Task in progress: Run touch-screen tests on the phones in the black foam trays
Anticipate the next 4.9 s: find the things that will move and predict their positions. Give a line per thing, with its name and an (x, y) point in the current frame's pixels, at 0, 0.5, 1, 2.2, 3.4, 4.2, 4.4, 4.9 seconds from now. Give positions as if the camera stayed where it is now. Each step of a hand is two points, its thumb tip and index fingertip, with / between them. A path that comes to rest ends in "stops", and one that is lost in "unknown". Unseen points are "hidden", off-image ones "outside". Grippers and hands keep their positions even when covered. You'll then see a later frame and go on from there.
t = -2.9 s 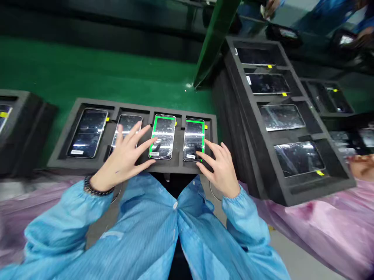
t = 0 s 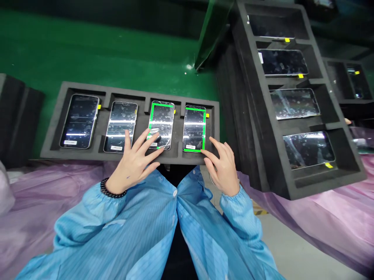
left hand: (158, 160)/(165, 150) (150, 156)/(158, 150) (163, 160)/(170, 149) (152, 159)/(155, 148) (172, 117)/(175, 108) (173, 119)/(176, 109) (172, 132)/(177, 121) (174, 124)/(176, 114)
right hand: (205, 158)/(201, 151) (206, 156)/(200, 149) (205, 151)/(198, 144) (206, 151)/(202, 139) (193, 116)/(190, 110) (188, 117)/(186, 112) (187, 133)/(184, 127) (187, 121)/(185, 115)

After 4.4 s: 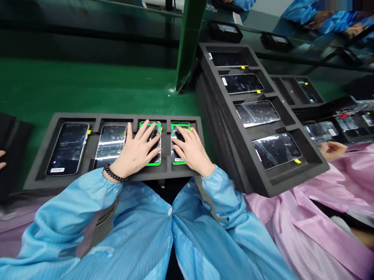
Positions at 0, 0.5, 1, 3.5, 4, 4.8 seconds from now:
left hand: (159, 148)/(164, 136) (160, 140)/(162, 130) (152, 181)/(163, 169) unknown
right hand: (173, 147)/(170, 142) (172, 136)/(171, 130) (174, 170)/(172, 169) (196, 158)/(189, 153) (197, 167)/(190, 165) (191, 169)/(184, 163)

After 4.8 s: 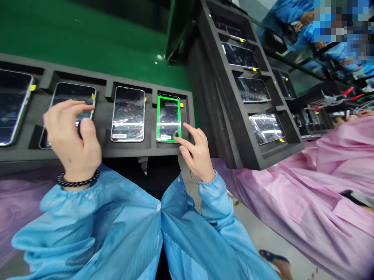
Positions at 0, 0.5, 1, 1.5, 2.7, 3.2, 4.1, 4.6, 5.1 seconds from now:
left hand: (91, 121)/(97, 105) (90, 119)/(94, 107) (93, 120)/(95, 108) (97, 122)/(97, 110) (98, 122)/(101, 106) (105, 129)/(108, 103) (63, 26)/(61, 16) (64, 32)/(65, 27) (67, 36)/(65, 30)
right hand: (179, 145)/(172, 139) (166, 144)/(160, 138) (158, 143)/(156, 112) (168, 144)/(162, 141) (185, 146)/(172, 135) unknown

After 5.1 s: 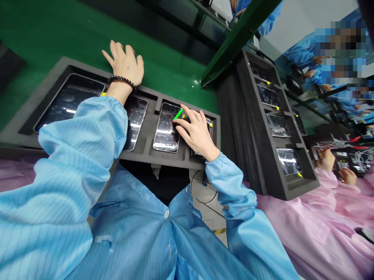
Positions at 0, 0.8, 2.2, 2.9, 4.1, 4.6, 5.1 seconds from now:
right hand: (176, 127)/(173, 123) (159, 152)/(157, 147) (166, 116)/(167, 117) (174, 140)/(171, 136) (213, 126)/(210, 121) (210, 127)/(207, 123) (208, 133)/(205, 127)

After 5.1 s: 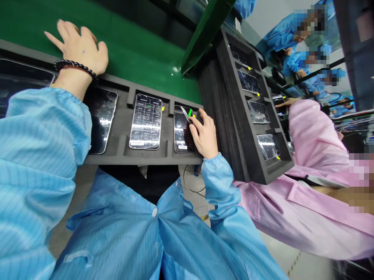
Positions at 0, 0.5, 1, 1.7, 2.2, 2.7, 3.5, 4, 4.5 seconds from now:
left hand: (99, 43)/(94, 39) (97, 43)/(93, 39) (101, 44)/(96, 39) (110, 44)/(103, 40) (110, 50)/(103, 43) (113, 48)/(101, 43) (106, 52)/(98, 45) unknown
right hand: (191, 124)/(188, 118) (191, 126)/(189, 120) (197, 120)/(194, 113) (198, 113)/(196, 115) (202, 114)/(196, 113) (195, 114)/(191, 110) (189, 129)/(185, 126) (184, 145)/(179, 140) (183, 149)/(177, 148)

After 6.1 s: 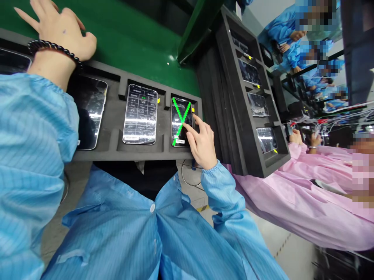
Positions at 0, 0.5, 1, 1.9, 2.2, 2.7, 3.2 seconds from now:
right hand: (188, 132)/(182, 125) (194, 148)/(188, 139) (204, 143)/(195, 143) (192, 115)/(188, 107) stops

